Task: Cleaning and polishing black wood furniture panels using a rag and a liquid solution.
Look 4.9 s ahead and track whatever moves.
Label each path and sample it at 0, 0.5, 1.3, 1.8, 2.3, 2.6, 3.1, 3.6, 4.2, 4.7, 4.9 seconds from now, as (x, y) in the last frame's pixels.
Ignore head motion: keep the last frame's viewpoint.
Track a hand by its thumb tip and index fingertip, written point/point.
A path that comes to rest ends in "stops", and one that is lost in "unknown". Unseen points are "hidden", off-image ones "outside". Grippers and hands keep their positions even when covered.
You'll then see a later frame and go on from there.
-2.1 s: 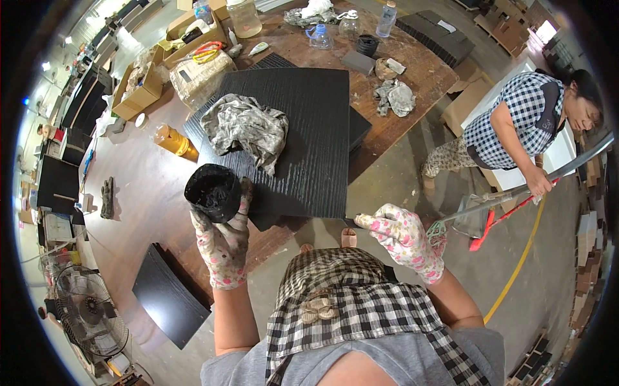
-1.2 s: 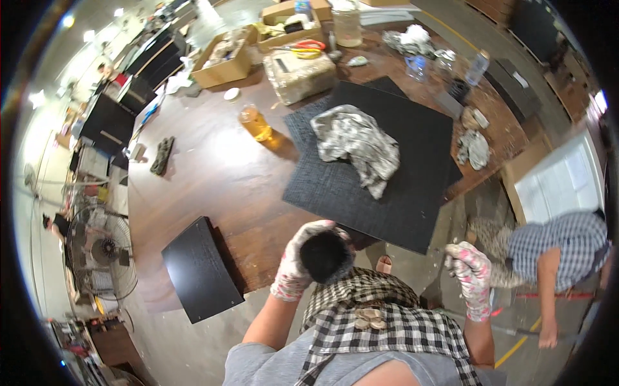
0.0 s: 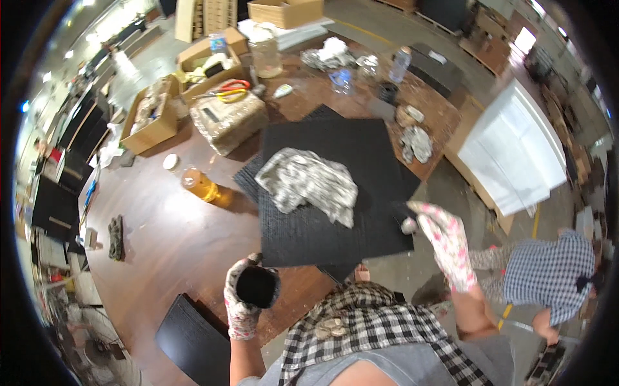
black wood-grain panel: (334, 191) (325, 172) (317, 164) stops
black-stained plastic cup: (257, 287) (268, 276) (308, 257) (399, 206) (386, 183) (376, 162) (355, 97) (324, 95) stops
thin dark scraper blade: (403, 209) (387, 154) (421, 149) (409, 174) (377, 207) (392, 180) (366, 124) hidden hidden (307, 85) (306, 87)
clear bottle top with blue cap and handle: (341, 81) (341, 81) (341, 81) (341, 81) (341, 81) (341, 81) (341, 81) (335, 83) (319, 83) (320, 89) (320, 89)
left hand: (264, 280)/(248, 261) (272, 271)/(256, 249) (293, 281)/(272, 233) (388, 217)/(352, 197) (398, 206)/(346, 177) (390, 184)/(330, 166) (390, 132)/(323, 123) (351, 169)/(317, 165) (353, 165)/(325, 153) (346, 191)/(338, 178) (328, 209)/(316, 198)
right hand: (419, 217)/(410, 207) (403, 160)/(391, 153) (436, 150)/(424, 143) (433, 165)/(419, 160) (410, 189)/(392, 183) (412, 166)/(395, 148) (379, 118)/(371, 106) (329, 88)/(326, 78) (315, 86)/(317, 81) (316, 87)/(313, 82) (320, 84)/(316, 77)

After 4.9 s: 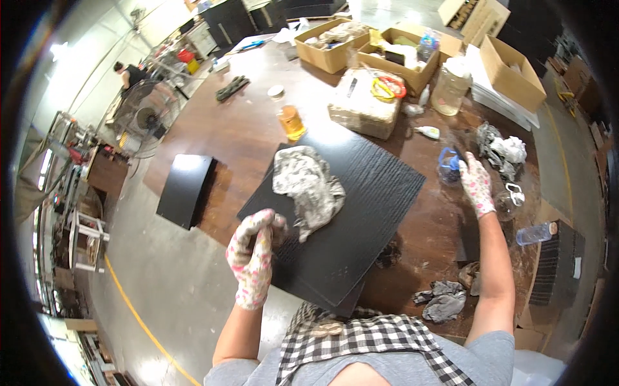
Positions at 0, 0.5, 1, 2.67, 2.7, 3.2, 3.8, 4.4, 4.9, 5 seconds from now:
stained gray-white rag: (309, 188) (316, 203) (292, 192) (360, 207) (348, 211) (294, 193) (288, 95) (265, 86) (230, 106) (246, 107)
thin dark scraper blade: (453, 152) (440, 153) (425, 155) stops
clear bottle of amber liquid: (288, 117) (288, 117) (288, 117) (288, 117) (288, 117) (288, 117) (287, 119) (285, 119) (267, 130) (264, 132)
left hand: (266, 228)/(265, 213) (310, 207)/(321, 178) (287, 197)/(304, 160) (350, 238)/(354, 227) (343, 222)/(349, 212) (289, 219)/(293, 210) (292, 93)/(294, 83) (272, 91)/(273, 81) (239, 111)/(238, 104) (254, 112)/(252, 100)
right hand: (461, 163)/(468, 153) (452, 187)/(452, 175) (409, 237)/(423, 205) (384, 229)/(382, 205) (385, 229)/(382, 205) (396, 232)/(389, 208) (397, 239)/(392, 212) (392, 231)/(389, 206) (395, 236)/(390, 207) (394, 236)/(388, 207)

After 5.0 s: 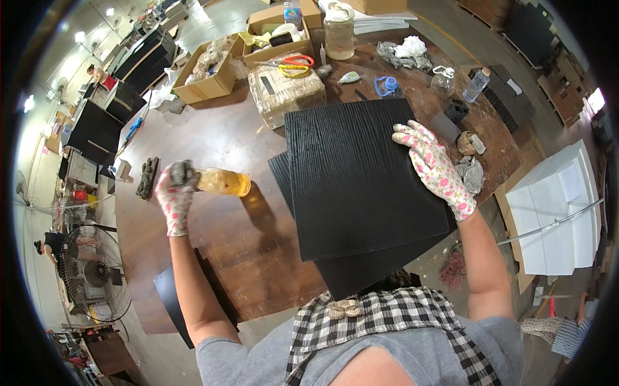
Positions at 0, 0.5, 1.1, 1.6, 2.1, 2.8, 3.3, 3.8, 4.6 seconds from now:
black wood-grain panel: (366, 179) (379, 180) (390, 169) (392, 168) (388, 170) (376, 174) (380, 171) (382, 169) (380, 176)
stained gray-white rag: (183, 174) (223, 137) (398, 207) (403, 198) (396, 207) (351, 161) (361, 163) (366, 161) (337, 108)
small gray-white sanding block: (477, 144) (477, 144) (477, 144) (477, 144) (477, 144) (473, 146) (471, 148) (412, 125) (453, 209)
left hand: (196, 172)/(184, 163) (221, 133)/(214, 116) (402, 226)/(413, 207) (398, 236)/(406, 214) (406, 231)/(421, 209) (353, 172)/(359, 161) (362, 176)/(366, 160) (372, 179)/(374, 158) (338, 111)/(339, 99)
right hand: (415, 157)/(396, 139) (408, 151)/(392, 131) (401, 151)/(387, 136) (402, 159)/(386, 140) (402, 157)/(389, 139) (473, 149)/(472, 132) (468, 152)/(472, 142) (417, 140)/(419, 118) (453, 224)/(459, 199)

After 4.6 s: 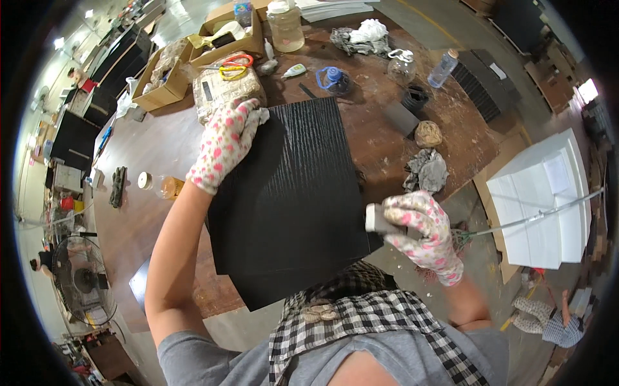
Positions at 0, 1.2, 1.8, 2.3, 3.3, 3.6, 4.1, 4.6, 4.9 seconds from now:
black wood-grain panel: (288, 188) (318, 197) (317, 197) (326, 194) (330, 192) (327, 188) (273, 214) stops
stained gray-white rag: (254, 114) (257, 126) (260, 125) (270, 118) (276, 118) (277, 117) (176, 190) (191, 222) (216, 221)
small gray-white sanding block: (384, 219) (413, 215) (413, 218) (382, 249) (338, 290) (318, 303) (244, 224) (255, 245) (332, 318)
left hand: (255, 117)/(256, 103) (258, 137)/(254, 121) (260, 135)/(257, 118) (273, 127)/(268, 118) (273, 123)/(271, 117) (279, 127)/(273, 117) (177, 194)/(168, 174) (192, 220)/(184, 206) (215, 216)/(209, 204)
right hand: (386, 235)/(389, 209) (404, 229)/(417, 208) (405, 228)/(414, 209) (376, 261)/(384, 246) (334, 301)/(337, 289) (330, 312)/(320, 302) (269, 227)/(256, 225) (283, 246)/(265, 245) (352, 326)/(338, 320)

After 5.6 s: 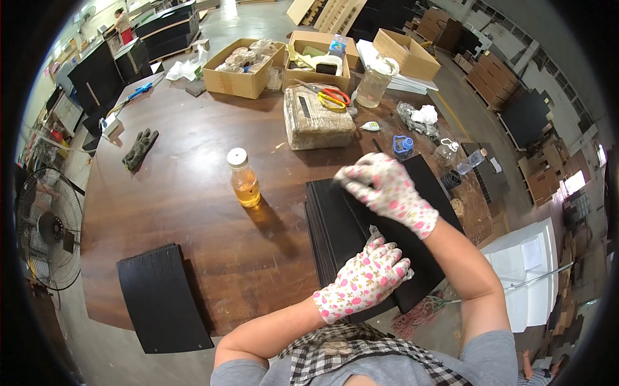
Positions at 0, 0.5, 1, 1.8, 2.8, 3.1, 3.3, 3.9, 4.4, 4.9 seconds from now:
black wood-grain panel: (406, 227) (390, 226) (411, 227) (478, 196) (406, 217) (388, 222) (389, 222) (395, 221) (393, 221) (404, 224)
stained gray-white rag: (389, 251) (386, 252) (376, 251) (406, 238) (339, 176) (384, 155) (385, 159) (382, 153) (383, 151) hidden
small gray-white sanding block: (348, 179) (376, 168) (432, 148) (510, 128) (460, 213) (442, 213) (428, 169) (454, 245) (465, 269) (475, 221)
left hand: (401, 277)/(403, 263) (401, 278)/(400, 264) (387, 275)/(391, 262) (407, 234)/(405, 218) (343, 171)/(345, 149) (385, 158)/(388, 147) (381, 162)/(388, 151) (379, 157)/(387, 145) (383, 154)/(384, 145) (378, 159)/(374, 154)
right hand: (348, 187)/(347, 179) (377, 175)/(377, 173) (428, 148)/(429, 145) (528, 140)/(508, 109) (456, 224)/(460, 208) (441, 226)/(443, 211) (428, 179)/(429, 165) (454, 259)/(461, 243) (464, 279)/(468, 264) (483, 219)/(478, 210)

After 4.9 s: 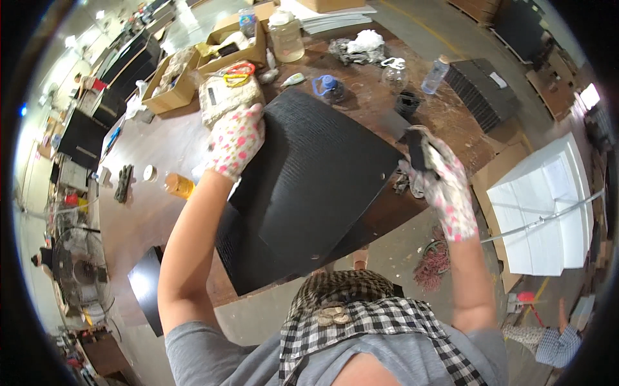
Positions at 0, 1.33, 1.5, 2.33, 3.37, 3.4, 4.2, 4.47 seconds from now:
black wood-grain panel: (309, 179) (315, 179) (315, 175) (318, 176) (328, 155) (325, 153) (295, 161) (294, 161)
small gray-white sanding block: (418, 151) (396, 175) (410, 129) (364, 261) (409, 125) (403, 118) (365, 142) (372, 111)
left hand: (260, 119)/(257, 116) (262, 134)/(268, 123) (261, 133)/(267, 122) (270, 131)/(271, 120) (274, 120)/(267, 109) (266, 123)/(258, 113) (236, 154)/(238, 136) (234, 155)/(237, 137)
right hand: (429, 146)/(421, 135) (394, 191)/(400, 172) (409, 145)/(413, 132) (356, 288)/(355, 280) (418, 127)/(410, 112) (413, 118)/(405, 104) (365, 160)/(365, 138) (376, 118)/(375, 105)

